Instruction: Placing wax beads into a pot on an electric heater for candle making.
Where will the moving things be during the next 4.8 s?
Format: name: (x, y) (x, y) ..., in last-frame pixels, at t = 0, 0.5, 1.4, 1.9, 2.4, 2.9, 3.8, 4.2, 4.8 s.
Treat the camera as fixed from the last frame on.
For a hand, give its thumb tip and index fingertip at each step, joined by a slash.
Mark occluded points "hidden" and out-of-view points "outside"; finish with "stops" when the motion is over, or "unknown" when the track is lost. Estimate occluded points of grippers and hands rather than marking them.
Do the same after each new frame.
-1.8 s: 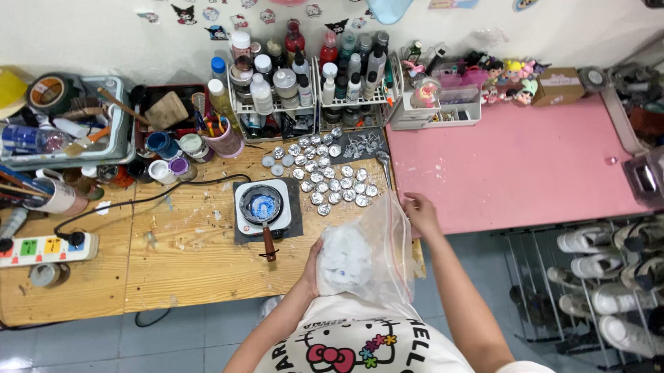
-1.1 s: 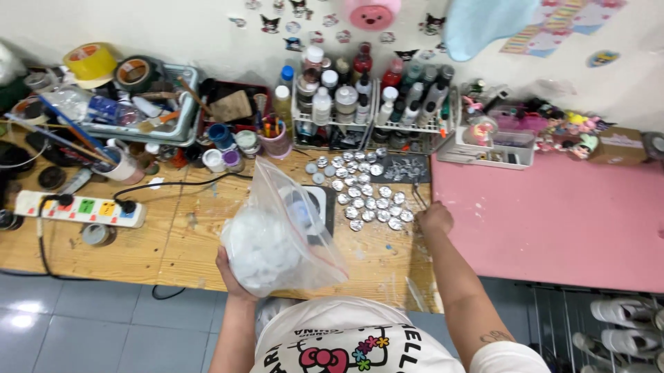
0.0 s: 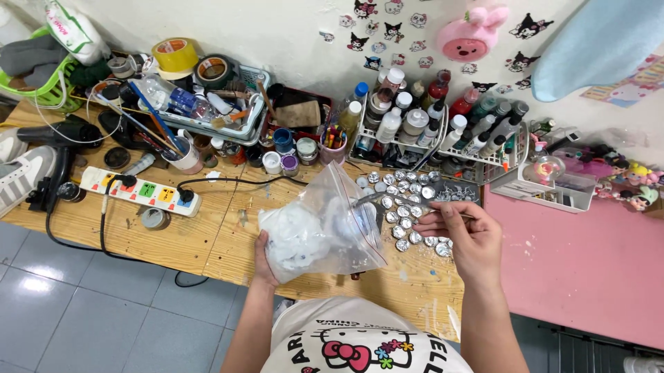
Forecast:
clear zip bag of white wax: (314, 228) (324, 227) (326, 230) (327, 229) (332, 231) (337, 232) (319, 221) (294, 219) (294, 218)
metal spoon: (405, 202) (368, 211) (359, 211) (353, 215) (355, 215) (373, 210) (408, 207) (415, 215) (386, 221)
left hand: (261, 232)/(289, 219) (270, 228)/(294, 219) (278, 229)/(297, 220) (281, 225)/(301, 217) (295, 228)/(308, 221) (292, 227)/(310, 223) (277, 218)/(293, 216) (258, 218)/(272, 214) (256, 219)/(269, 213)
right hand: (449, 206)/(436, 204) (382, 219)/(378, 208) (375, 216)/(370, 210) (367, 227)/(357, 218) (363, 208)/(354, 209) (397, 202)/(390, 207) (438, 200)/(428, 206) (437, 212)/(429, 216) (396, 232)/(394, 225)

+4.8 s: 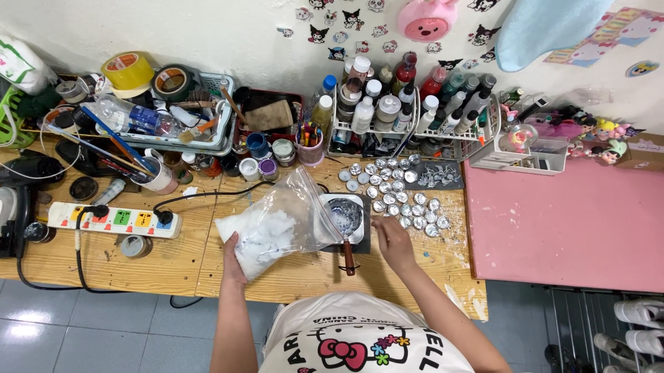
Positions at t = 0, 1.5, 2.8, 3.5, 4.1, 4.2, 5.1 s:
clear zip bag of white wax: (274, 226) (313, 227) (308, 230) (304, 226) (272, 228) (264, 229) (262, 231)
metal spoon: (365, 217) (344, 214) (373, 212) (385, 201) (386, 201) (377, 206) (353, 219)
left hand: (234, 234)/(248, 225) (271, 227)/(291, 219) (262, 232)/(278, 224) (257, 229)/(272, 222) (226, 239)/(239, 230) (220, 241)/(233, 232) (217, 245)/(232, 232)
right hand: (377, 226)/(373, 219) (362, 222)/(357, 216) (397, 199)/(387, 205) (412, 187)/(401, 194) (411, 192)/(402, 196) (397, 200)/(389, 204) (365, 230)/(361, 222)

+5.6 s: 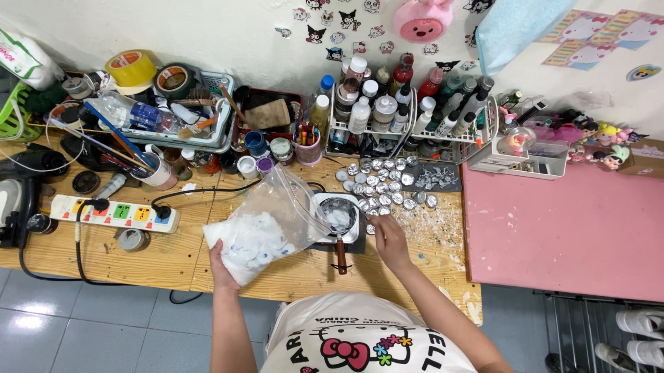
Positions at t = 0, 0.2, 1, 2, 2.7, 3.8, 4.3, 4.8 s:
clear zip bag of white wax: (264, 228) (267, 229) (362, 228) (431, 275) (434, 275) (423, 271) (417, 266) (431, 263)
metal spoon: (360, 214) (375, 196) (398, 235) (443, 274) (450, 264) (451, 262) (463, 217) (454, 200)
left hand: (218, 241)/(233, 228) (222, 242)/(237, 229) (300, 249)/(321, 227) (406, 254)/(407, 251) (416, 260)/(418, 250) (403, 256)/(407, 252) (391, 257)/(398, 250) (400, 279)/(415, 262)
right hand: (373, 224)/(368, 217) (400, 203)/(390, 204) (433, 282)/(455, 221) (458, 267)/(454, 261) (461, 265)/(459, 257) (478, 263)/(477, 263) (484, 235)/(476, 237) (457, 214)/(451, 216)

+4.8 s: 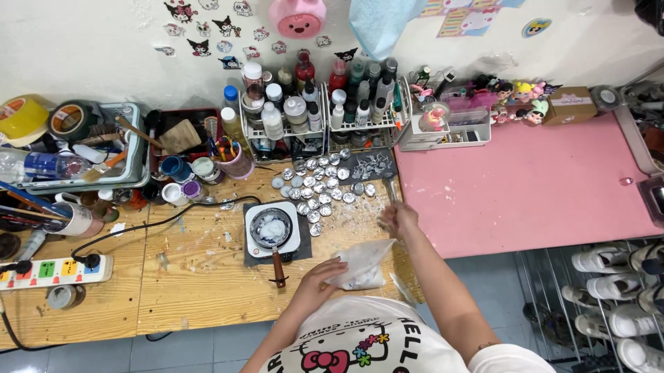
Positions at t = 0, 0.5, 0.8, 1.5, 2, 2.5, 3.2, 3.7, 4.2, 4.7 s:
clear zip bag of white wax: (362, 265) (362, 260) (364, 269) (471, 192) (473, 194) (492, 196) stops
small aluminium tealight cup: (207, 202) (207, 202) (207, 202) (207, 202) (207, 202) (209, 191) (216, 192) (214, 192) (289, 234) (350, 234)
left hand: (338, 286)/(349, 266) (341, 285)/(353, 275) (344, 296)/(356, 279) (285, 252)/(292, 239) (213, 218)/(216, 207) (216, 205)/(208, 198) (215, 198)/(208, 198) (215, 196)/(214, 194) (278, 249)/(287, 244) (221, 203)/(221, 199)
right hand: (398, 202)/(393, 206) (376, 249)/(377, 230) (378, 269)/(381, 257) (497, 200)/(499, 196) (501, 214)/(520, 222) (504, 237)/(513, 242) (500, 250)/(500, 252) (399, 239)/(398, 233) (314, 235)/(302, 231) (354, 230)/(353, 227)

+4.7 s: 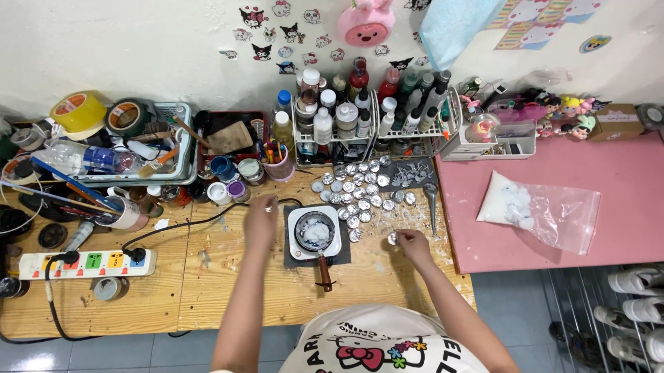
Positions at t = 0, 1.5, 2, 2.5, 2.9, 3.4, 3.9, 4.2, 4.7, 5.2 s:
small aluminium tealight cup: (394, 238) (391, 229) (391, 229) (391, 229) hidden hidden hidden (413, 216) stops
small aluminium tealight cup: (270, 207) (268, 244) (408, 280) (399, 251) (404, 242) (421, 228) stops
left hand: (277, 202)/(275, 198) (265, 252)/(259, 257) (392, 280)/(382, 282) (376, 254)/(371, 251) (374, 252)/(368, 246) (379, 243)/(383, 244) (380, 240)/(384, 242) (378, 239)/(382, 240) (384, 250)/(370, 237) (383, 253)/(367, 237)
right hand: (397, 235)/(395, 231) (397, 250)/(395, 247) (400, 283)/(396, 275) (387, 250)/(385, 249) (399, 235)/(401, 225) (404, 202)/(404, 185) (407, 205)/(408, 193) (414, 224)/(415, 218) (389, 236)/(379, 217) (372, 227)/(362, 214)

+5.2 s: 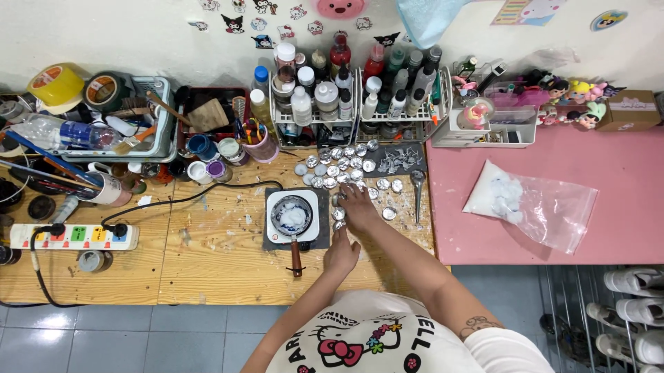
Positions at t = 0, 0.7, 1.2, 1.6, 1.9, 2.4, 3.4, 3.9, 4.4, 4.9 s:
left hand: (357, 244)/(343, 227) (358, 248)/(351, 236) (358, 249)/(351, 230) (361, 251)/(357, 231) (360, 251)/(356, 234) (356, 243)/(347, 223) (355, 237)/(354, 222) (354, 238)/(350, 225) (356, 247)/(353, 234) (356, 248)/(352, 233)
right hand: (349, 217)/(340, 202) (353, 215)/(355, 210) (379, 235)/(388, 235) (382, 233)/(385, 228) (380, 189)/(375, 174) (372, 183)/(371, 176) (369, 203)/(363, 194) (355, 204)/(353, 196) (350, 215)/(351, 208) (362, 196)/(361, 188)

